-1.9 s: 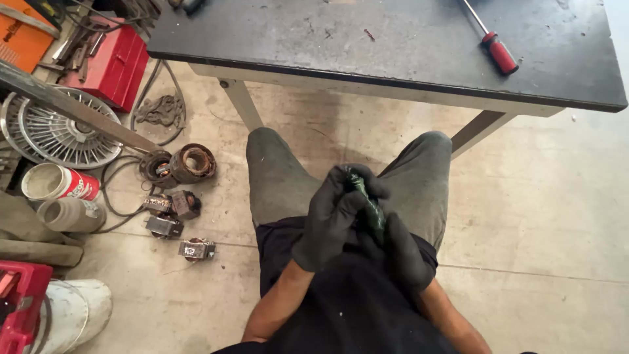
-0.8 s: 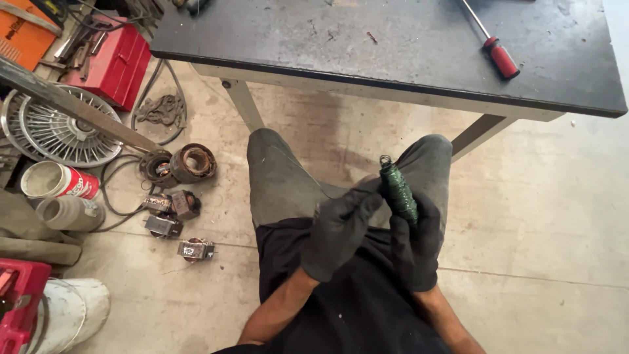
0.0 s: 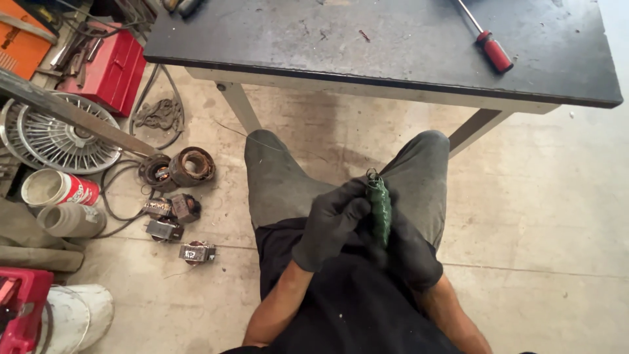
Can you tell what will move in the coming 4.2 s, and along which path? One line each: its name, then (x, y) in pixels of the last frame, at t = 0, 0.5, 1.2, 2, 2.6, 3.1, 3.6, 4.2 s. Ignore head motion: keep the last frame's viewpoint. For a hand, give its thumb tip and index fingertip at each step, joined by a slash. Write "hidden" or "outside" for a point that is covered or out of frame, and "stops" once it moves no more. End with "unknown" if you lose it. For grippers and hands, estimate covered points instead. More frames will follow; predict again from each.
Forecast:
green wire bundle: (379, 209) (385, 200) (376, 210) (373, 221) (372, 214) (374, 199) (374, 216) (361, 206)
left hand: (365, 190)/(371, 199) (361, 201)/(365, 182) (367, 199)/(378, 197) (368, 226)/(375, 228) (376, 230)/(365, 208) (344, 205)/(355, 206) (358, 203)/(366, 200) (363, 209)/(367, 203)
right hand: (386, 202)/(362, 216) (384, 225)/(383, 199) (377, 234)/(367, 212) (395, 226)/(380, 244) (394, 227)/(375, 222) (395, 213)/(388, 214) (397, 216)/(379, 240) (383, 222)/(372, 208)

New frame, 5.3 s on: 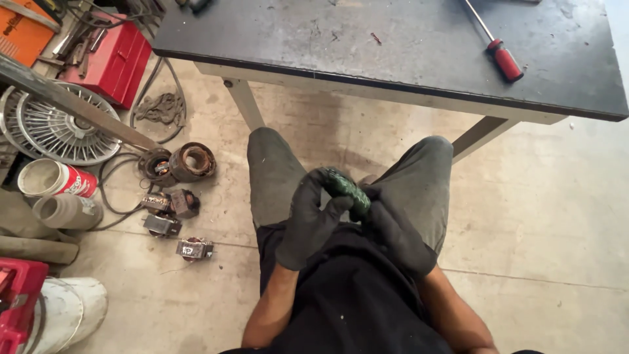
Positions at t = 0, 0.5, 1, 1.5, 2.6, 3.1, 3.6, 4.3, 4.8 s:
green wire bundle: (347, 192) (335, 185) (324, 163) (320, 136) (307, 102) (294, 108) (322, 125) (325, 119) (319, 100)
left hand: (355, 197)/(350, 182) (339, 194)/(313, 155) (326, 169)/(315, 143) (318, 135)/(305, 115) (301, 80)/(302, 74) (294, 95)/(301, 100) (332, 111)/(340, 115) (335, 105)/(337, 114) (326, 84)/(331, 94)
right hand: (367, 202)/(351, 192) (359, 207)/(345, 193) (358, 174)/(341, 174) (343, 122)/(354, 155) (343, 110)/(347, 135) (320, 30)/(314, 14) outside outside outside

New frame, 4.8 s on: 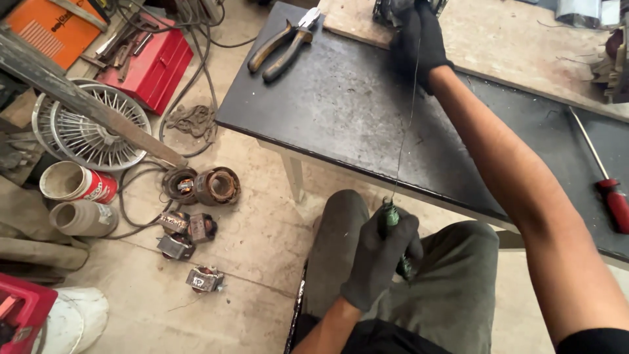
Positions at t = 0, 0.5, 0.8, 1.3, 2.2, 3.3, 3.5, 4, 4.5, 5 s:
green wire bundle: (397, 238) (409, 245) (393, 254) (409, 251) (424, 256) (292, 352) (263, 338) (269, 336) (272, 342) (285, 340)
left hand: (410, 223)/(412, 234) (428, 240)/(429, 245) (408, 240)/(409, 248) (424, 237)/(425, 245) (449, 249)/(451, 251) outside/(301, 339) (277, 347)/(274, 330) (283, 344)/(280, 339) (288, 349)/(284, 349) outside/(294, 327)
right hand: (412, 16)/(402, 14) (413, 13)/(409, 12) (426, 38)/(427, 1) (412, 18)/(414, 5) unknown

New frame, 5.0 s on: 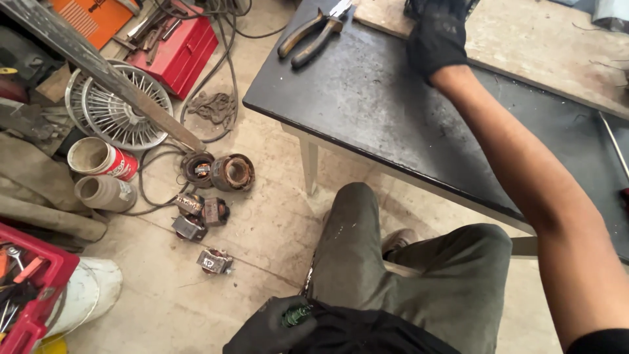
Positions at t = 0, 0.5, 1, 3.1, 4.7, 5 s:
left hand: (309, 331)/(303, 306) (310, 330)/(313, 318) (313, 335)/(315, 321) unknown
right hand: (419, 29)/outside (413, 13)/(428, 3) (411, 14)/(425, 12) (433, 23)/outside unknown

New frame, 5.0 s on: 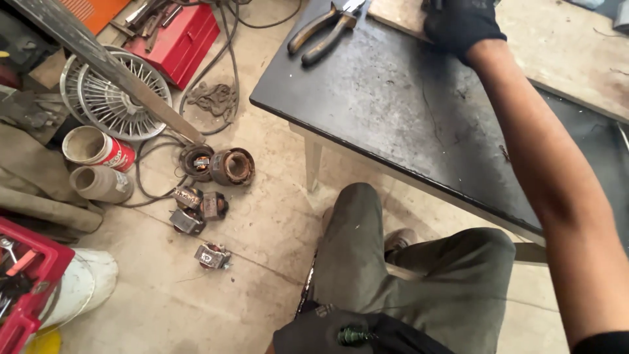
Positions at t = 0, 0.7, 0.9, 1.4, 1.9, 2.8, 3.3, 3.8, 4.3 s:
right hand: (441, 21)/(435, 3) (346, 284)/(325, 271) (405, 344)/(371, 315) outside outside outside outside outside outside

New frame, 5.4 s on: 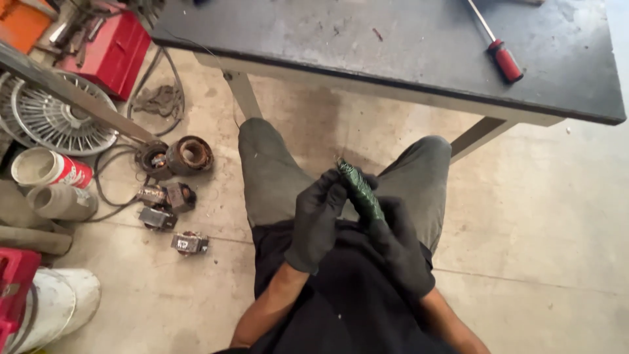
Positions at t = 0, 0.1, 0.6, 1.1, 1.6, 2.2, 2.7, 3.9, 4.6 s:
green wire bundle: (361, 193) (365, 193) (363, 195) (371, 194) (393, 190) (377, 204) (375, 208) (374, 227) (366, 194)
left hand: (352, 171)/(360, 180) (357, 180)/(368, 179) (356, 192)/(365, 171) (370, 188)/(375, 180) (341, 201)/(338, 183) (377, 223)/(377, 182) (371, 231)/(372, 193) (364, 220)/(380, 207) (364, 198)/(366, 182)
right hand: (378, 224)/(366, 204) (379, 224)/(369, 210) (371, 227)/(366, 211) (374, 219)/(373, 205) (392, 215)/(406, 192) (400, 234)/(379, 228) (408, 234)/(385, 227) (399, 236)/(384, 261) (390, 226)/(378, 225)

